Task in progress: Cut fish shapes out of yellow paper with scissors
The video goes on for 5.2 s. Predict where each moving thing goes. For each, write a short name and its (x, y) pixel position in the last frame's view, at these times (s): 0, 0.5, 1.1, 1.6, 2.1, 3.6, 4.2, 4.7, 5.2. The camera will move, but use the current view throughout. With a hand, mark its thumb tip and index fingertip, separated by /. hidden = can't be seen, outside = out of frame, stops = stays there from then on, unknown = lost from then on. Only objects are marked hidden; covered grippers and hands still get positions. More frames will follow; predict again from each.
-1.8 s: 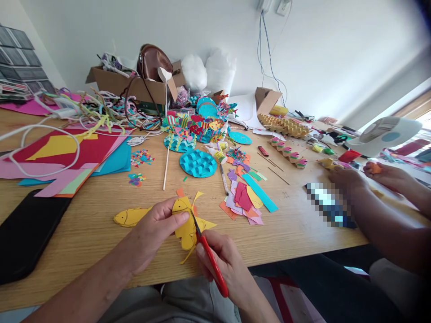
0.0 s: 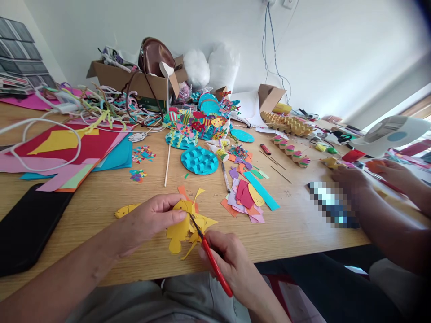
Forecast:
yellow paper fish cutout: (179, 227) (176, 231) (181, 227) (191, 227) (193, 228) (187, 239) (183, 244) (188, 245) (184, 244)
left hand: (192, 214)/(196, 219) (192, 219)/(194, 225) (196, 210)/(191, 218) (201, 210)/(196, 216) (203, 210)/(196, 217) (201, 219)/(194, 228) (202, 223)/(192, 233) (205, 224)/(198, 233) (204, 224)/(200, 232)
right hand: (197, 245)/(215, 262) (201, 248)/(219, 262) (198, 245)/(215, 264) (202, 237)/(206, 264) (198, 237)/(210, 262) (197, 244)/(213, 268) (197, 250)/(210, 268) (201, 250)/(214, 270) (200, 249)/(217, 269)

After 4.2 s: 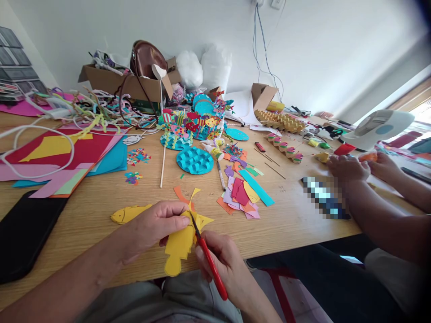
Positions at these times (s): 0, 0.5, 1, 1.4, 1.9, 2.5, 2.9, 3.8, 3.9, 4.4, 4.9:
red-handled scissors: (207, 253) (210, 253) (209, 252) (214, 238) (222, 203) (222, 175) (218, 181) (225, 174) (226, 164) (205, 143) (190, 178)
yellow paper fish cutout: (178, 242) (183, 243) (179, 243) (180, 230) (175, 224) (182, 181) (174, 169) (170, 148) (172, 147) (172, 142) (149, 133)
left hand: (196, 221)/(187, 231) (199, 222)/(193, 231) (199, 222)/(195, 230) (195, 216)/(191, 222) (189, 217)/(191, 218) (183, 187)/(182, 182) (191, 175)/(187, 183) (184, 154)/(180, 163) (186, 153)/(183, 162) (185, 152)/(182, 160) (171, 138)/(173, 143)
right hand: (193, 248)/(206, 265) (197, 248)/(210, 267) (196, 247)/(213, 266) (198, 232)/(215, 256) (199, 216)/(208, 211) (201, 181)/(207, 180) (201, 187)/(208, 186) (203, 177)/(210, 181) (205, 165)/(209, 168) (184, 146)/(193, 148) (179, 174)/(190, 185)

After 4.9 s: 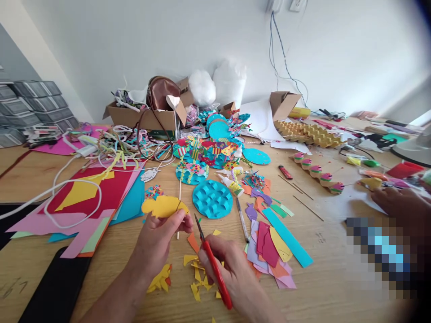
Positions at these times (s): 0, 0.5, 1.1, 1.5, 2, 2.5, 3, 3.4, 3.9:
red-handled scissors: (211, 257) (208, 259) (210, 259) (209, 259) (208, 261) (220, 265) (227, 268) stops
yellow paper fish cutout: (165, 207) (165, 206) (167, 208) (167, 208) (168, 205) (172, 210) (180, 213) stops
left hand: (188, 209)/(190, 217) (189, 213)/(191, 219) (190, 215)/(193, 221) (189, 215)/(192, 222) (190, 214)/(189, 220) (186, 225)/(189, 230) (192, 233)/(196, 238) (192, 234)/(196, 240) (193, 235)/(195, 242)
right hand: (197, 251)/(211, 268) (196, 252)/(214, 268) (196, 252)/(215, 268) (197, 251)/(214, 267) (196, 255)/(214, 270) (203, 264)/(226, 280) (208, 269)/(231, 282) (208, 272)/(233, 281) (209, 270)/(235, 279)

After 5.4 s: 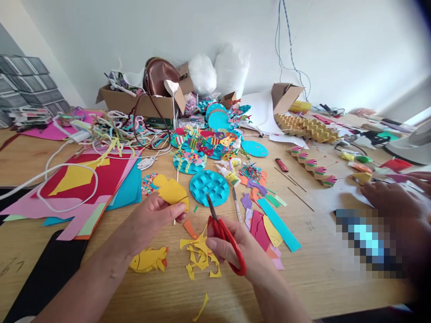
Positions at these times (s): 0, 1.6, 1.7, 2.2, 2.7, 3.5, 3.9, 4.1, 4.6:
red-handled scissors: (222, 231) (237, 267) (232, 273) (233, 248) (286, 233) (308, 233) (277, 230) (248, 222) (239, 215)
yellow paper fish cutout: (172, 191) hidden (146, 258) stops
yellow paper piece with fish outline: (272, 231) (272, 231) (272, 231) (272, 231) (272, 231) (292, 226) (247, 224) (215, 222) (210, 221)
pile of yellow paper scraps: (200, 254) (200, 254) (200, 254) (211, 241) (217, 250) stops
left hand: (186, 206)/(184, 213) (160, 276)/(165, 285) (182, 304)/outside (192, 286)/(212, 271) (215, 261)/(221, 274) (216, 254)/(223, 263) (226, 238)/(226, 222) (204, 220)/(211, 219) (190, 225)/(207, 226)
right hand: (202, 241)/(215, 245) (221, 264)/(230, 277) (219, 270)/(227, 283) (223, 245)/(233, 254) (284, 243)/(283, 231) (302, 234)/(300, 236) (254, 230)/(259, 229) (228, 221)/(231, 221) (217, 218)/(224, 214)

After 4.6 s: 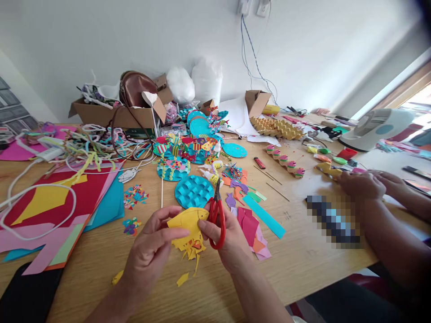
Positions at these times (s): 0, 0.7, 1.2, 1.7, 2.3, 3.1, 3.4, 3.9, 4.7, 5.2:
red-handled scissors: (217, 214) (205, 216) (205, 216) (200, 248) (194, 255) (193, 253) (194, 253) (195, 254) (195, 257) (194, 259)
yellow paper piece with fish outline: (189, 224) (179, 221) (177, 216) (163, 205) (161, 206) (162, 206) (163, 206) (164, 209) (163, 213) (163, 213)
left hand: (172, 232)/(186, 229) (181, 216)/(183, 210) (182, 215)/(186, 211) (170, 205)/(170, 207) (168, 206)/(168, 208) (171, 206)/(171, 207) (171, 206)/(171, 207) (173, 208)/(176, 208) (173, 211)/(175, 212) (173, 213)/(176, 216)
right hand: (197, 220)/(204, 216) (184, 228)/(194, 220) (186, 222)/(193, 220) (186, 242)/(197, 258) (183, 248)/(194, 261) (178, 245)/(191, 261) (178, 245)/(191, 263) (178, 246)/(196, 263) (178, 250)/(197, 269) (179, 254)/(199, 270)

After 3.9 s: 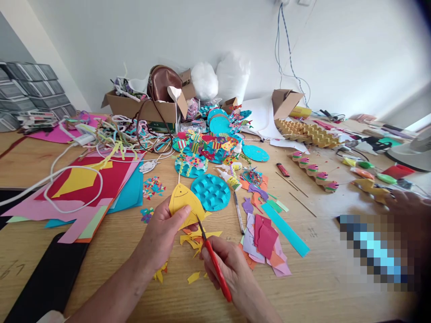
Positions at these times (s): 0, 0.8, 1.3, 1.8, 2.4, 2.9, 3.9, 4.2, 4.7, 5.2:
red-handled scissors: (213, 257) (211, 260) (211, 261) (212, 263) (213, 265) (214, 264) (220, 262) stops
yellow paper piece with fish outline: (187, 205) (186, 209) (186, 210) (188, 213) (191, 215) (192, 216) (203, 221) (205, 225) stops
left hand: (194, 205)/(197, 206) (194, 208)/(195, 209) (194, 211)/(196, 214) (199, 215)/(202, 222) (200, 219)/(198, 222) (200, 217)/(200, 222) (209, 217)/(204, 216) (212, 221)/(207, 222) stops
right hand: (196, 245)/(212, 266) (196, 249)/(213, 272) (196, 252)/(214, 273) (198, 255)/(216, 275) (201, 257)/(216, 276) (203, 258)/(220, 274) (214, 248)/(200, 264) stops

